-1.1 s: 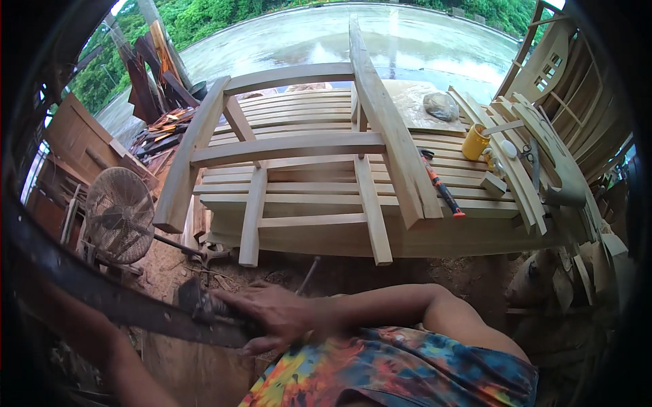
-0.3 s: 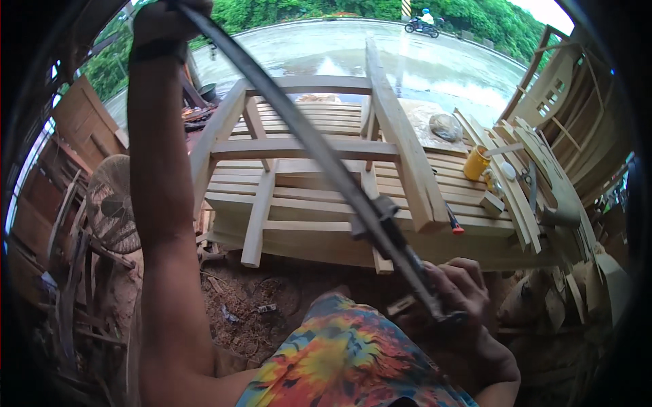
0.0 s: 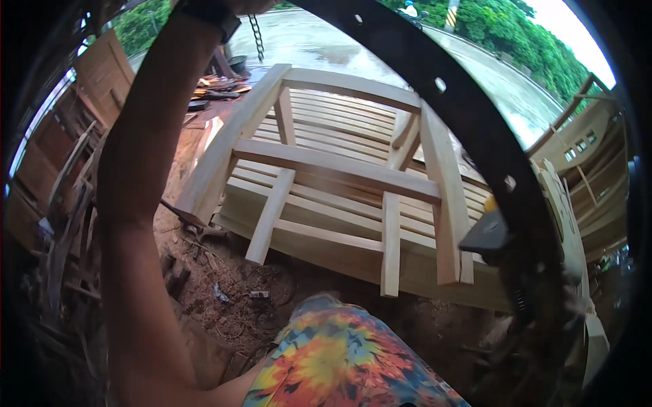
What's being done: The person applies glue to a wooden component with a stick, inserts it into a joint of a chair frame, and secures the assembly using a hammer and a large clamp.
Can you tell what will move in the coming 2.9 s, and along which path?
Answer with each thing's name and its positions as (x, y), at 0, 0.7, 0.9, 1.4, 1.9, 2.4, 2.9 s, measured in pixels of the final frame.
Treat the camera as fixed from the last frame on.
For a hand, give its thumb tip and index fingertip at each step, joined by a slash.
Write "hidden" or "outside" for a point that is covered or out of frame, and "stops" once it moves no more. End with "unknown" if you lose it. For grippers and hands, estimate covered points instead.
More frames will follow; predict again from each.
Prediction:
long steel bar clamp: (464, 107) (372, 77) (391, 79) (384, 86) (415, 91) (422, 89) (431, 89)
left hand: outside (208, 60)/(223, 54) (224, 64)/(234, 58) (209, 71)/(220, 68) (313, 59)/(291, 48) (403, 106)/(409, 90) (407, 100)/(414, 94)
right hand: (525, 305)/(536, 271) (485, 126)/(476, 111) (482, 115)/(477, 108) (472, 111)/(466, 105) (463, 105)/(456, 104) (510, 149)/(499, 160) (544, 109)/(519, 91)

